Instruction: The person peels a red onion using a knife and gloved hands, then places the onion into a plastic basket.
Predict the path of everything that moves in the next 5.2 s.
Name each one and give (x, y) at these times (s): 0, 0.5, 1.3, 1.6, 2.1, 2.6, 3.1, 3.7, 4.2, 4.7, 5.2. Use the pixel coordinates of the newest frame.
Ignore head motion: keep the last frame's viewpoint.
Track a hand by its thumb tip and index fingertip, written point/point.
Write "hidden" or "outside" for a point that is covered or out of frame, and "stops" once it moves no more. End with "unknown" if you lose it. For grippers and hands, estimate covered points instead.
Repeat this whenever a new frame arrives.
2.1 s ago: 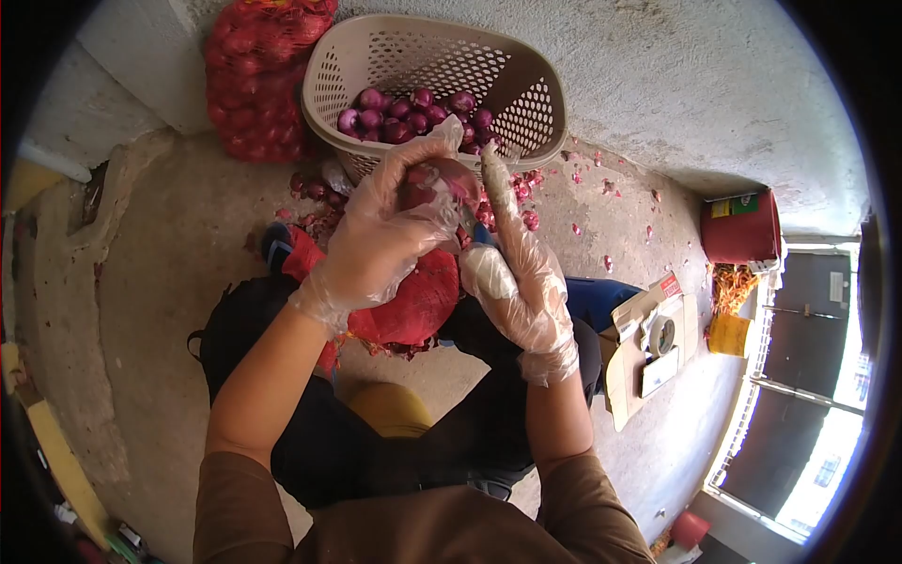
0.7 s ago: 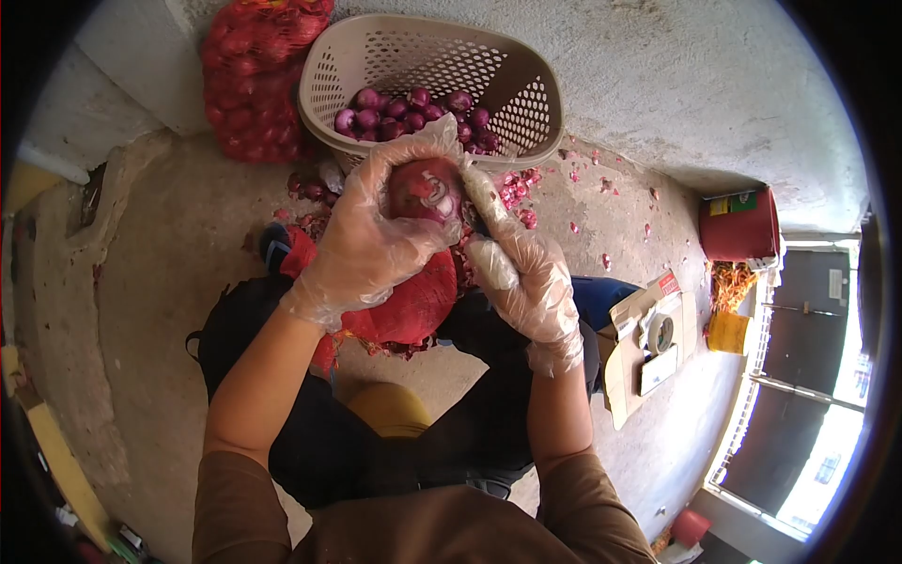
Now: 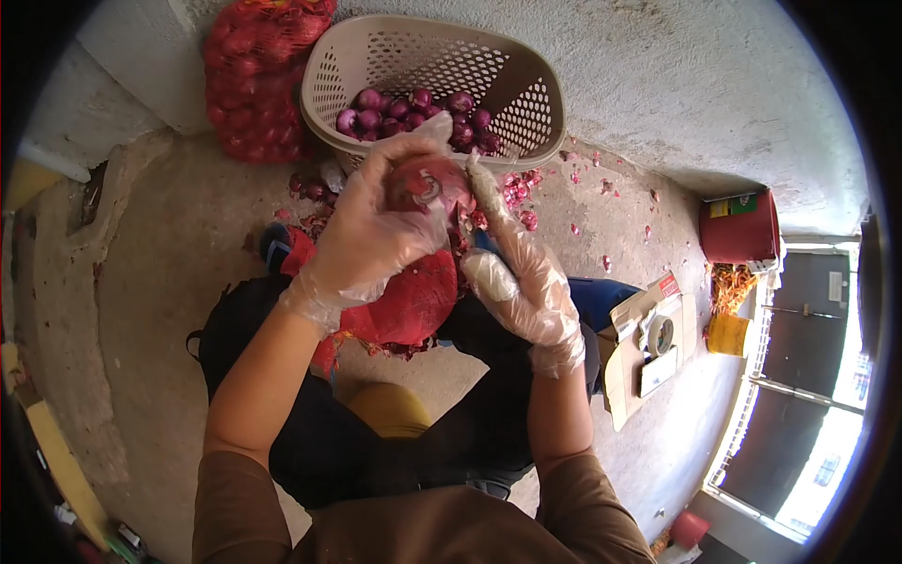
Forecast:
large red onion: (426, 190) (419, 201) (419, 215) (418, 215) (410, 210) (408, 208) (426, 186) stops
small knife with blue handle: (478, 238) (475, 251) (466, 260) (469, 263) (466, 260) (462, 247) (468, 244) (467, 231) (472, 232) (473, 235) (470, 228)
left hand: (434, 218)/(437, 140) (421, 205)/(448, 161) (408, 190)/(438, 180) (396, 176)/(442, 165) (376, 164)/(428, 172) (384, 176)/(423, 173) (403, 158)/(440, 140) (411, 162)/(446, 148) stops
right hand: (468, 261)/(479, 175) (482, 272)/(453, 221) (474, 287)/(451, 237) (485, 291)/(451, 236) (480, 295)/(448, 229) (473, 278)/(449, 212) (451, 262)/(484, 165) (453, 256)/(470, 172) (456, 254)/(476, 170) (457, 255)/(480, 166) (461, 254)/(471, 176)

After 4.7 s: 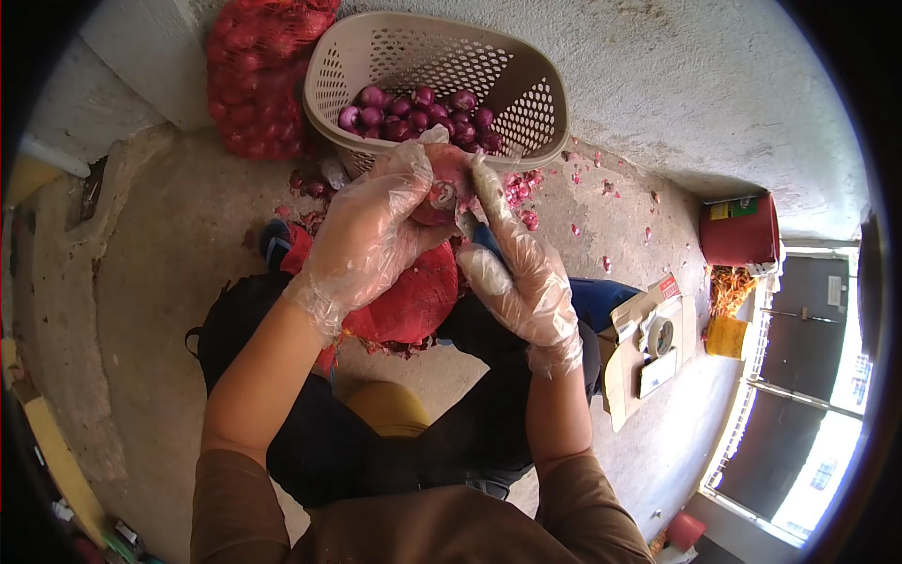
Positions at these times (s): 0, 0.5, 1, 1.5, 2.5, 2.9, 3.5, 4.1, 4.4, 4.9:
small knife with blue handle: (479, 234) (475, 227) (491, 211) (499, 211) (516, 206) (498, 227) (490, 217) (505, 223) (485, 242) (491, 229)
left hand: (417, 161)/(446, 138) (417, 162)/(450, 140) (423, 160)/(457, 142) (417, 154)/(454, 139) (412, 159)/(452, 141) (411, 158)/(453, 145) (409, 156)/(445, 135) (408, 159)/(442, 148) (410, 163)/(442, 159) (413, 162)/(463, 154)
right hand: (463, 254)/(487, 165) (466, 253)/(477, 175) (487, 235)/(486, 173) (491, 229)/(500, 159) (511, 221)/(510, 162) (502, 235)/(502, 166) (472, 244)/(483, 175) (488, 241)/(503, 168) (464, 265)/(496, 167) (473, 243)/(493, 165)

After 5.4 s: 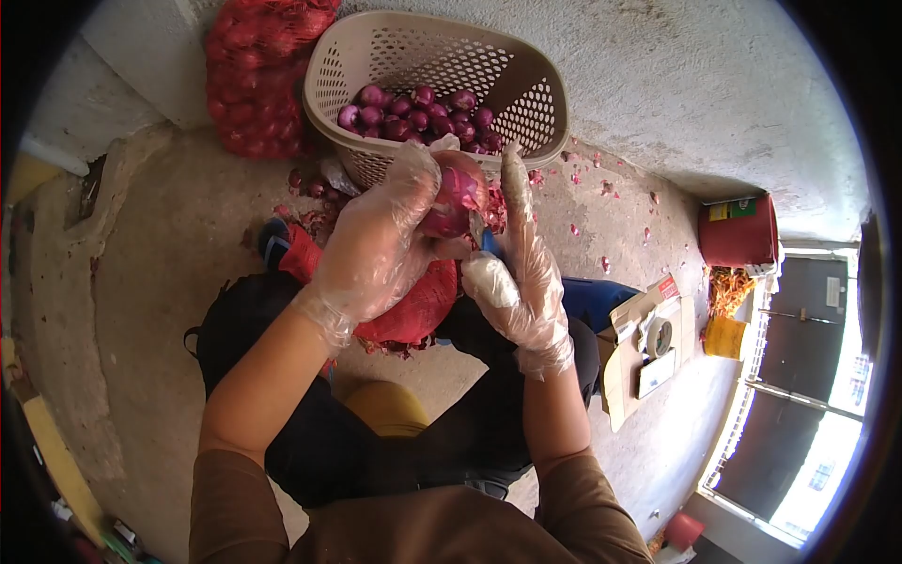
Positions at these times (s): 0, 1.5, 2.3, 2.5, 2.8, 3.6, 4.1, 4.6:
large red onion: (450, 195) (455, 212) (442, 190) (441, 187) (439, 185) (454, 194) (446, 191) (461, 197)
small knife with blue handle: (488, 240) (504, 227) (499, 240) (496, 233) (490, 220) (507, 216) (496, 235) (519, 218)
left hand: (417, 161)/(461, 154) (420, 172)/(477, 171) (444, 199)/(440, 145) (450, 196)/(437, 138) (448, 201)/(431, 136) (431, 178)/(445, 134) (440, 194)/(439, 137) (441, 200)/(449, 138)
right hand: (465, 260)/(516, 162) (481, 258)/(494, 177) (486, 259)/(500, 172) (484, 255)/(497, 174) (480, 243)/(498, 163) (505, 234)/(497, 170) (481, 255)/(500, 166) (492, 234)/(525, 154)

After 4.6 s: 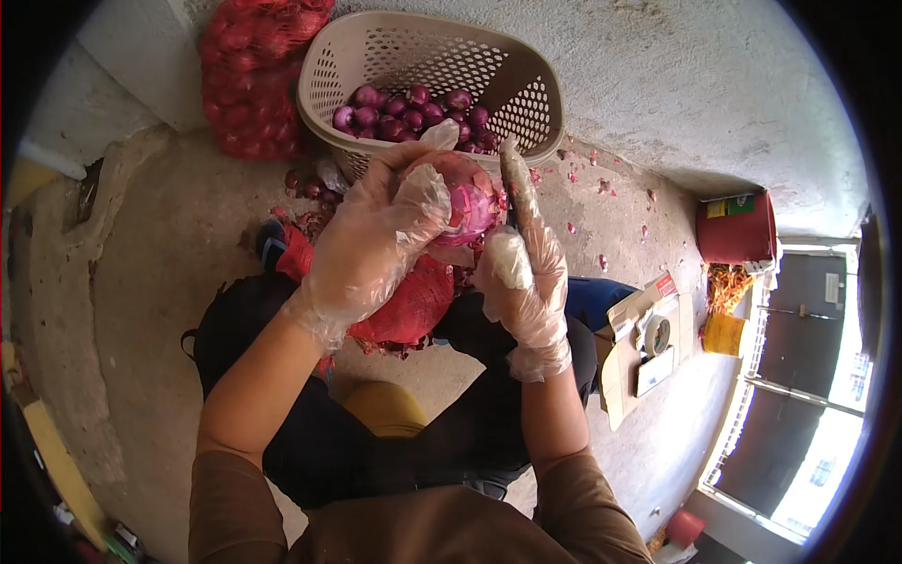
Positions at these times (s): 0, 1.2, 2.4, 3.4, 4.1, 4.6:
large red onion: (452, 197) (443, 201) (442, 206) (448, 220) (447, 220) (447, 213)
small knife with blue handle: (512, 217) (488, 246) (483, 231) (494, 233) (493, 232) (486, 249)
left hand: (431, 201)/(440, 138) (410, 176)/(455, 150) (428, 187)/(445, 145) (400, 164)/(473, 192) (402, 164)/(473, 192) (401, 171)/(469, 191)
right hand: (484, 234)/(518, 153) (464, 271)/(503, 165) (463, 254)/(492, 165) (470, 257)/(494, 166) (469, 263)/(494, 170) (459, 271)/(489, 172)

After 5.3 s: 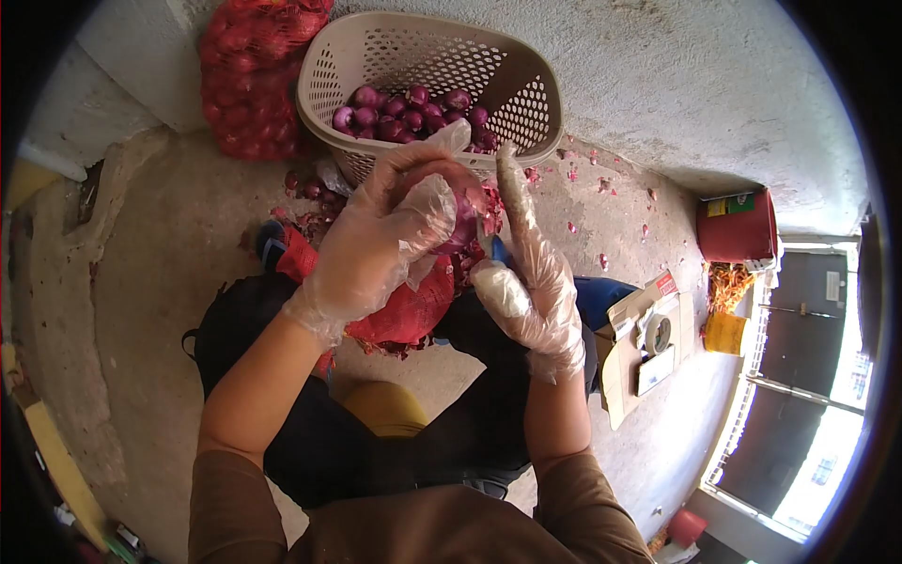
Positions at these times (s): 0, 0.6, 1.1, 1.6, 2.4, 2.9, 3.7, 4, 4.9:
small knife with blue handle: (498, 248) (491, 229) (512, 224) (500, 250) (522, 222) (483, 250) (480, 237) (490, 227) (481, 249)
left hand: (438, 195)/(444, 149) (454, 232)/(430, 136) (439, 211)/(435, 137) (455, 221)/(453, 156) (449, 219)/(453, 147) (456, 228)/(448, 146) (449, 221)/(447, 143) (446, 214)/(446, 140) (448, 223)/(448, 140)
right hand: (471, 270)/(511, 159) (470, 256)/(484, 172) (495, 240)/(515, 161) (479, 270)/(512, 167) (496, 259)/(507, 167) (463, 277)/(483, 177) (471, 266)/(480, 179) (479, 266)/(469, 196) (463, 276)/(480, 179)

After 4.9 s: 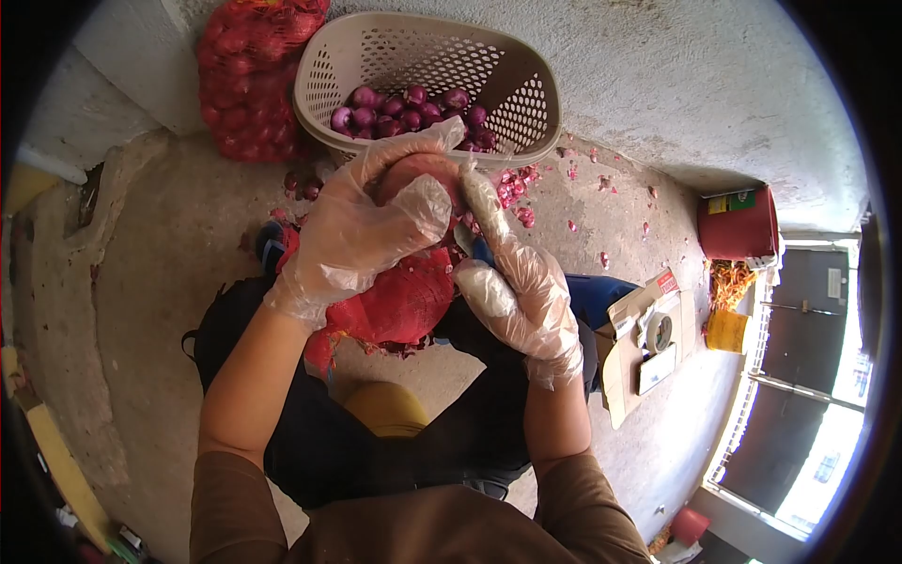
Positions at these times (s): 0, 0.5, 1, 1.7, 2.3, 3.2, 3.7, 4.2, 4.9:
large red onion: (421, 193) (423, 194) (423, 193) (428, 197) (431, 201) (431, 196) stops
small knife with blue handle: (476, 248) (479, 249) (483, 230) (491, 243) (486, 249) (493, 225) (502, 220) (533, 208) (504, 240)
left hand: (442, 222)/(441, 139) (443, 225)/(441, 144) (443, 217)/(440, 139) (444, 219)/(443, 143) (454, 243)/(449, 142) (455, 227)/(447, 145) (454, 229)/(446, 143) (452, 229)/(442, 142) (440, 209)/(441, 130)
right hand: (459, 275)/(474, 178) (461, 275)/(476, 180) (475, 259)/(470, 188) (480, 278)/(486, 182) (474, 272)/(486, 174) (487, 262)/(480, 183) (502, 246)/(481, 178) (552, 231)/(496, 170) (484, 271)/(491, 178)

